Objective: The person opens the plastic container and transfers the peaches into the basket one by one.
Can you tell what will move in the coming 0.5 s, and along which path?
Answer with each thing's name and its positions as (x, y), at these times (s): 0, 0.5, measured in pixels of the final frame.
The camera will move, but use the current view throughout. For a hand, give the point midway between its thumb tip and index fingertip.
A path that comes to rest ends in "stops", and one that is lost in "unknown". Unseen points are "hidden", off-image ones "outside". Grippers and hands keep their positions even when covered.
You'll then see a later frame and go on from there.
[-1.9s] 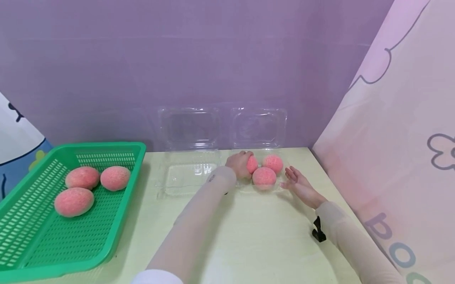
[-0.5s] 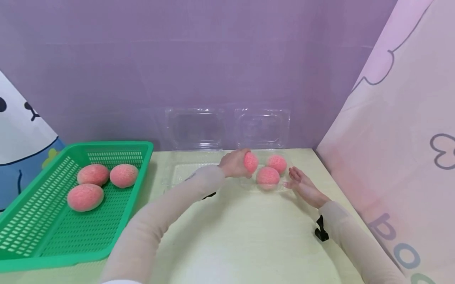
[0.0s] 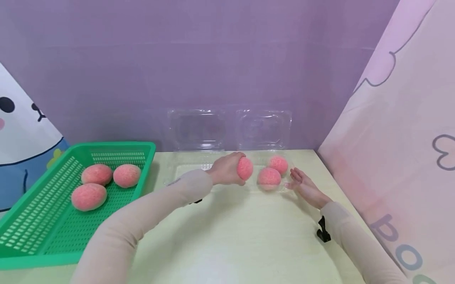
pink peach: (245, 168) (218, 165)
left hand: (244, 170) (220, 167)

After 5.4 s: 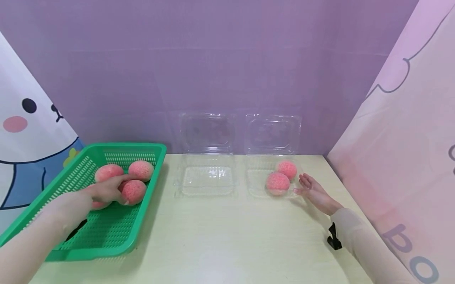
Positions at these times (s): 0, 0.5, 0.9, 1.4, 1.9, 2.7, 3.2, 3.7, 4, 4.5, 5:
left hand: (132, 190) (131, 165) (149, 158) (190, 165) (227, 177) (268, 180) (277, 176) (283, 180) stops

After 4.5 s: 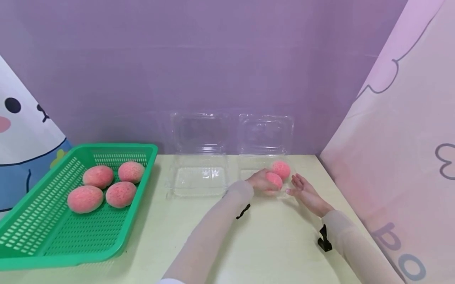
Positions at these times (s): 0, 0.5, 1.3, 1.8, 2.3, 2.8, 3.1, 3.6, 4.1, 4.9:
pink peach: (273, 182) (273, 182) (270, 177) (262, 176) (258, 179) (253, 179) (249, 183) (239, 185) (218, 181) (172, 181)
left hand: (275, 180) (276, 180) (272, 178) (265, 175) (261, 180) (257, 181) (253, 183) (243, 186) (221, 179) (175, 178)

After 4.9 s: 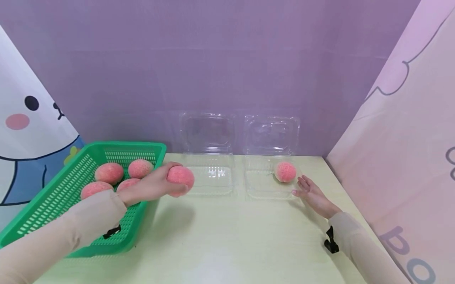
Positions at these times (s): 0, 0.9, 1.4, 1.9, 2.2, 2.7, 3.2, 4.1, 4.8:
pink peach: (181, 180) (138, 183) (117, 185) (99, 190) (88, 198) (88, 208) (88, 212) (89, 218) (89, 220)
left hand: (183, 176) (143, 177) (122, 178) (103, 182) (92, 191) (90, 200) unknown

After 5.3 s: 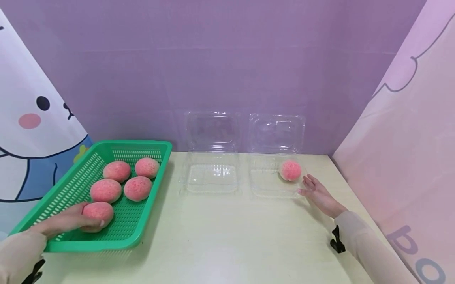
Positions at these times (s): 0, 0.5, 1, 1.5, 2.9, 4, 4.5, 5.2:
left hand: (97, 211) (92, 209) (89, 204) (124, 186) (232, 185) (276, 177) (284, 167) (291, 167)

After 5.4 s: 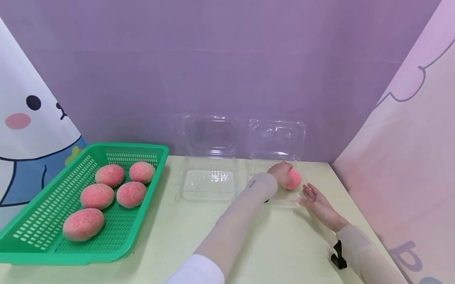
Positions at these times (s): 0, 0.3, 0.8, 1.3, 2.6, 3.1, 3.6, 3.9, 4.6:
pink peach: (292, 179) (294, 180) (296, 183) (297, 184) (294, 182) (289, 180) (279, 179) (265, 177) (219, 182)
left hand: (292, 175) (293, 178) (296, 184) (297, 185) (294, 184) (289, 182) (278, 180) (266, 179) (222, 184)

